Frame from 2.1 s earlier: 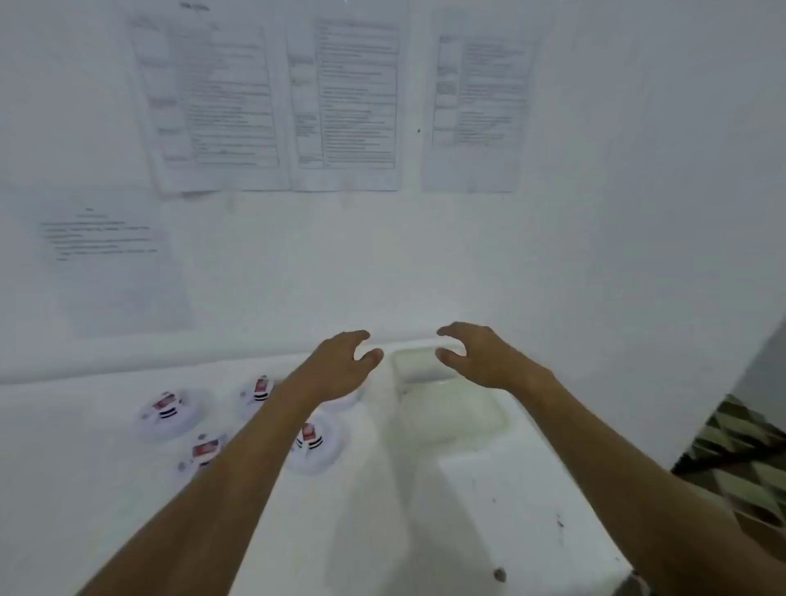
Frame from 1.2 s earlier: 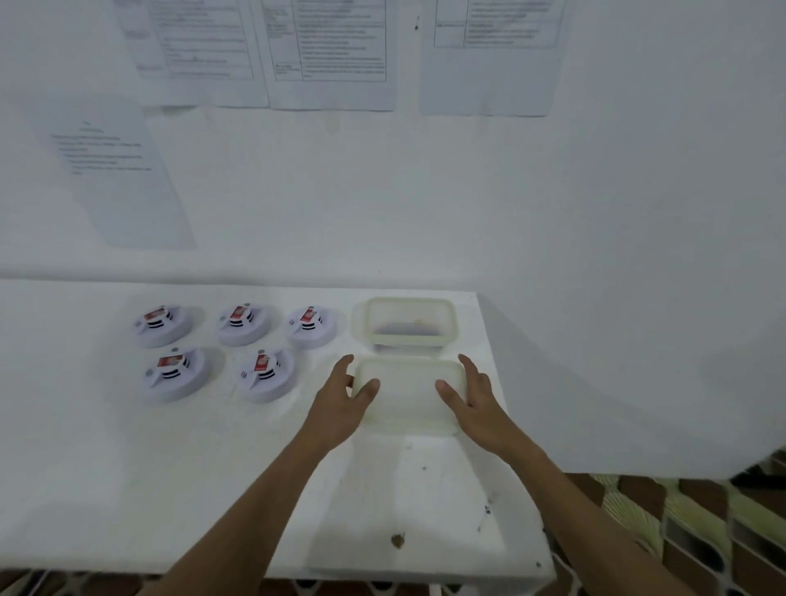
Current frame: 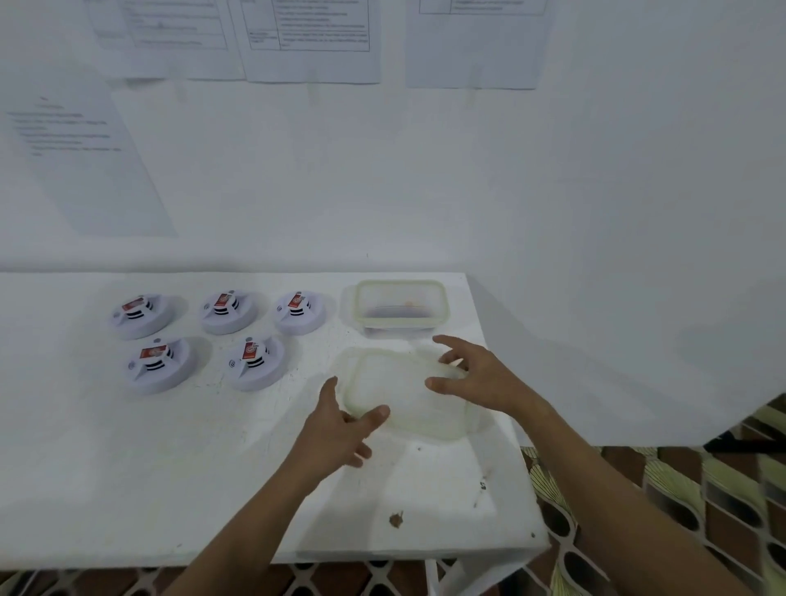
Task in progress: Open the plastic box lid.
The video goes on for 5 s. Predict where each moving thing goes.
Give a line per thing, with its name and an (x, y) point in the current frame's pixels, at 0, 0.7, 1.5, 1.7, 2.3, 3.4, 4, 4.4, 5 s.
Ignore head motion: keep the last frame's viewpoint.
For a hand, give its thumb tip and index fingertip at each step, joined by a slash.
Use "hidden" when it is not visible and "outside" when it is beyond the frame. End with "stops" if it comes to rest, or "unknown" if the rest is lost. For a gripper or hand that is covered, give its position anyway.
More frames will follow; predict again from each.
translucent green-rimmed lid: (407, 393) (401, 417) (402, 405) (403, 409) (403, 387) (403, 323) (401, 258) (398, 277) (401, 267)
clear plastic box: (407, 407) (405, 427) (403, 419) (404, 424) (397, 425) stops
translucent green-rimmed lid: (400, 301) (400, 301) (400, 301) (400, 301) (400, 301) (400, 301) (400, 301) (400, 301) (401, 338)
clear plastic box of batteries: (399, 315) (399, 315) (399, 315) (399, 315) (399, 315) (399, 315) (399, 315) (399, 315) (401, 349)
left hand: (389, 405)/(342, 370) (390, 393)/(351, 366) (384, 386)/(353, 348) (377, 400)/(342, 367) (364, 373)/(332, 331) (369, 316)/(339, 296) (376, 266)/(346, 239) (376, 289)/(346, 262) (375, 317)/(345, 303)
right hand: (425, 382)/(432, 336) (400, 395)/(431, 344) (409, 389)/(450, 329) (434, 400)/(471, 358) (445, 378)/(479, 332) (430, 323)/(454, 291) (422, 265)/(442, 239) (419, 294)/(434, 266) (432, 321)/(449, 304)

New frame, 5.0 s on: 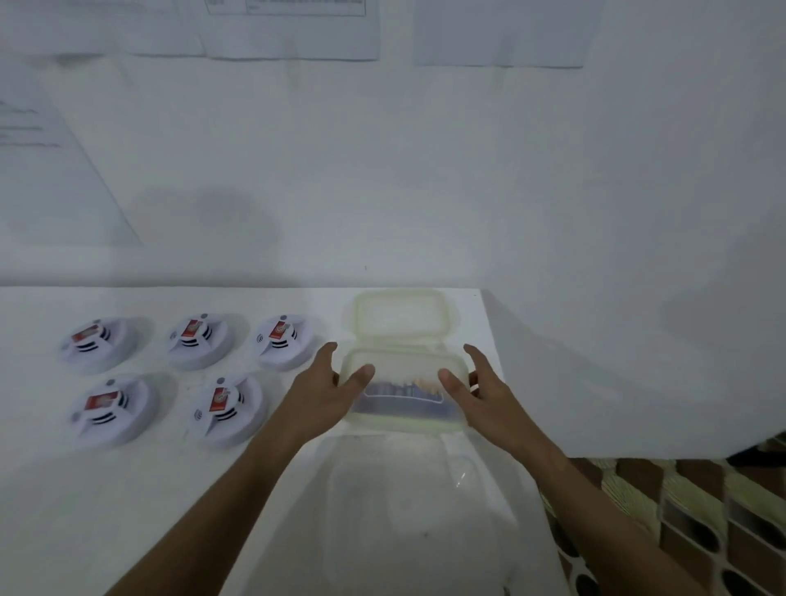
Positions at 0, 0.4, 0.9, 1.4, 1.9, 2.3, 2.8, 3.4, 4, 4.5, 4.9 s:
translucent green-rimmed lid: (404, 383) (401, 386) (409, 386) (405, 373) (402, 375) (403, 371) (397, 371) (404, 371) (407, 336) (402, 301) (403, 313)
clear plastic box of batteries: (404, 399) (401, 402) (407, 401) (405, 386) (402, 385) (403, 384) (398, 383) (403, 386) (396, 383) stops
left hand: (372, 363)/(336, 337) (377, 358)/(340, 350) (384, 364)/(325, 313) (386, 365)/(324, 322) (404, 371)/(342, 324) (398, 365)/(348, 332) (397, 366)/(330, 329) (370, 366)/(336, 309) (369, 341)/(320, 286) (372, 302)/(327, 269) (371, 312)/(331, 280)
right hand: (443, 369)/(463, 339) (430, 363)/(456, 338) (412, 364)/(442, 295) (401, 352)/(422, 306) (404, 352)/(428, 307) (404, 352)/(427, 309) (399, 352)/(435, 297) (444, 370)/(474, 309) (455, 324)/(483, 278) (431, 302)/(457, 261) (434, 313)/(466, 275)

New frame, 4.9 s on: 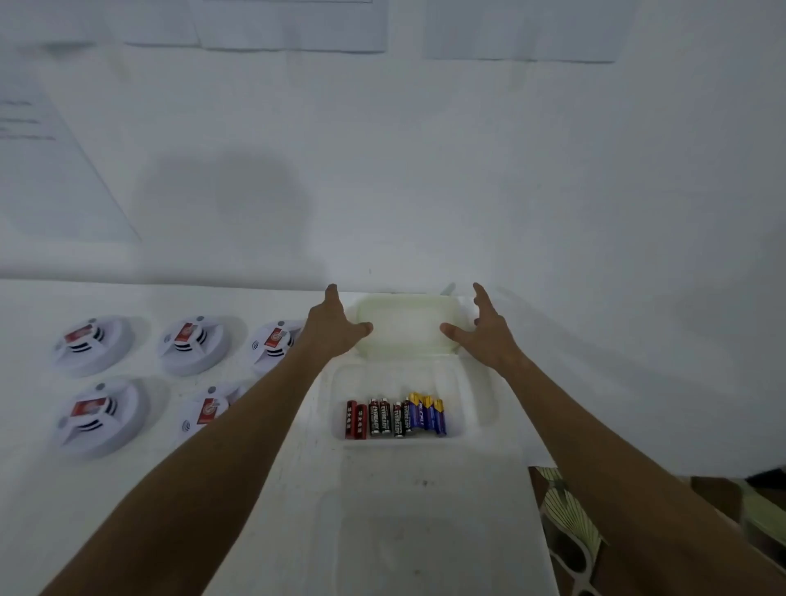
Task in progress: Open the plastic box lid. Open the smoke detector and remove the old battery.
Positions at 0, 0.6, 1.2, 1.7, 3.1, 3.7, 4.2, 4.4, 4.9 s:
clear plastic box: (399, 542) (399, 542) (389, 498) (395, 472) (316, 516) stops
white round smoke detector: (209, 412) (209, 412) (209, 412) (209, 412) (217, 420) (151, 440) (162, 447) (163, 445) (156, 465)
white detector cover plate: hidden hidden hidden hidden hidden hidden (131, 453) (134, 449) (131, 471)
left hand: (372, 322)/(332, 286) outside/(295, 462) (350, 577)/(299, 441) (362, 535)/(307, 421) (177, 464)/(181, 392) (93, 492)/(128, 421) (70, 522)/(117, 386) (88, 535)/(110, 372) (78, 539)/(118, 395)
right hand: (439, 324)/(475, 285) (458, 581)/(498, 437) (423, 578)/(484, 450) (431, 540)/(483, 424) (174, 483)/(229, 411) (95, 510)/(158, 376) (111, 527)/(167, 398) (122, 527)/(161, 405) (122, 550)/(149, 418)

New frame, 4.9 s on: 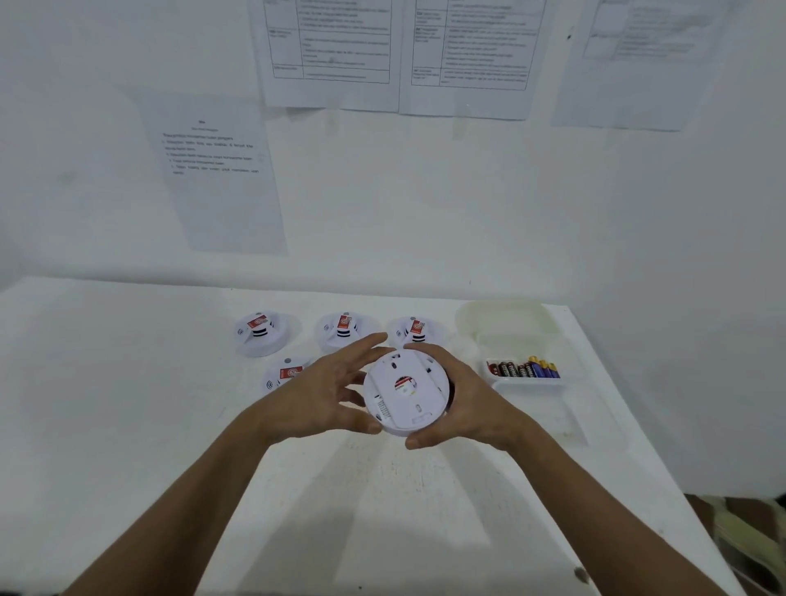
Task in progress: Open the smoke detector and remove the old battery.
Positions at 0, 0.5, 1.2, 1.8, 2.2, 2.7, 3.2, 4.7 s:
white round smoke detector: (407, 391) (402, 376) (409, 363) (404, 379) (407, 385) (409, 388) (438, 386) (444, 389)
white detector cover plate: (407, 387) (403, 372) (407, 360) (403, 377) (404, 384) (402, 384) (359, 410) (369, 428)
left hand: (388, 427)/(391, 335) (387, 408)/(384, 346) (389, 379)/(380, 322) (400, 407)/(383, 361) (407, 418)/(377, 379) (407, 420)/(381, 378) (363, 443)/(339, 415) (421, 411)/(415, 380)
right hand: (408, 441)/(401, 356) (403, 424)/(408, 349) (405, 414)/(404, 333) (400, 424)/(400, 347) (402, 429)/(404, 354) (397, 432)/(404, 358) (426, 434)/(437, 358) (437, 436)/(437, 355)

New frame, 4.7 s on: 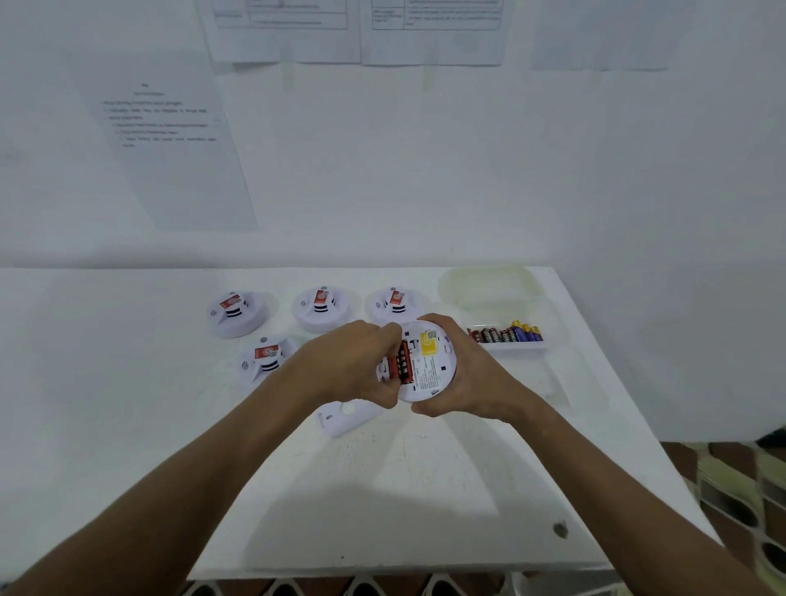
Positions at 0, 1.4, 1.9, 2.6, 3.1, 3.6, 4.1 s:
white round smoke detector: (420, 360) (585, 316) (570, 333) (563, 337) (547, 335) (548, 334) (565, 331)
red AA battery: (393, 362) (536, 326) (544, 381) stops
red AA battery: (404, 361) (404, 361) (404, 361) (404, 361) (532, 335) (533, 330) (512, 340)
left hand: (398, 383)/(391, 352) (505, 332)/(505, 320) (493, 362)/(491, 362) (530, 334)/(529, 311) (532, 342)/(531, 315) (537, 345)/(524, 314) (515, 329)/(509, 325)
right hand: (415, 407)/(413, 325) (574, 359)/(581, 291) (563, 375)/(564, 309) (558, 380)/(552, 310) (538, 376)/(533, 308) (543, 369)/(532, 309) (560, 373)/(562, 306)

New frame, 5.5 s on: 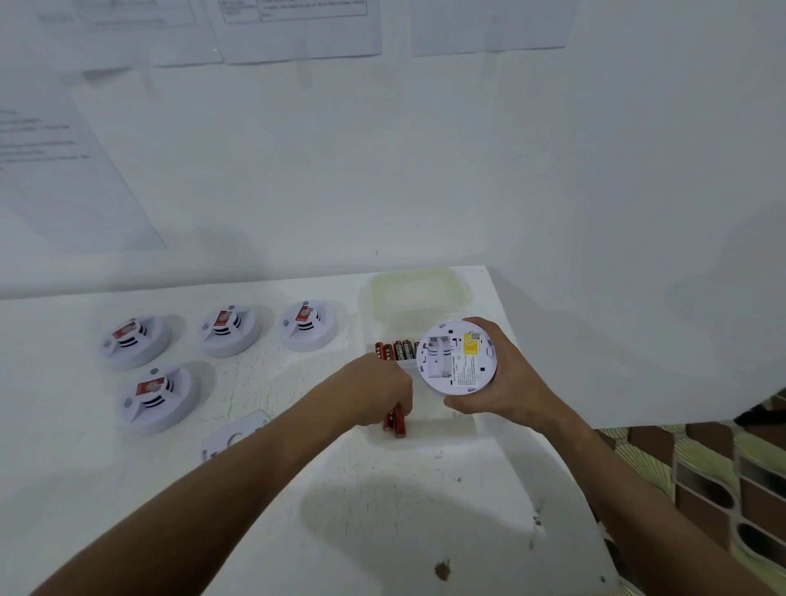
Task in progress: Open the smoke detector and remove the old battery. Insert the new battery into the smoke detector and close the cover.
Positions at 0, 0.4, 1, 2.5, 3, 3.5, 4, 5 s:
white round smoke detector: (457, 358) (460, 352) (462, 349) (433, 340) (437, 337) (457, 337) (459, 342) (404, 339)
red AA battery: (379, 351) (379, 351) (380, 353) (407, 337) (412, 333) (434, 338) stops
left hand: (381, 395)/(411, 401) (379, 349)/(382, 335) (382, 357)/(375, 348) (417, 354)/(407, 319) (419, 351)/(410, 322) (390, 349)/(387, 326) (383, 344)/(380, 340) (395, 322)/(391, 309)
right hand: (449, 404)/(453, 329) (452, 400)/(456, 325) (451, 395)/(459, 323) (425, 387)/(429, 312) (429, 384)/(431, 308) (448, 383)/(453, 311) (451, 385)/(455, 315) (395, 388)/(396, 311)

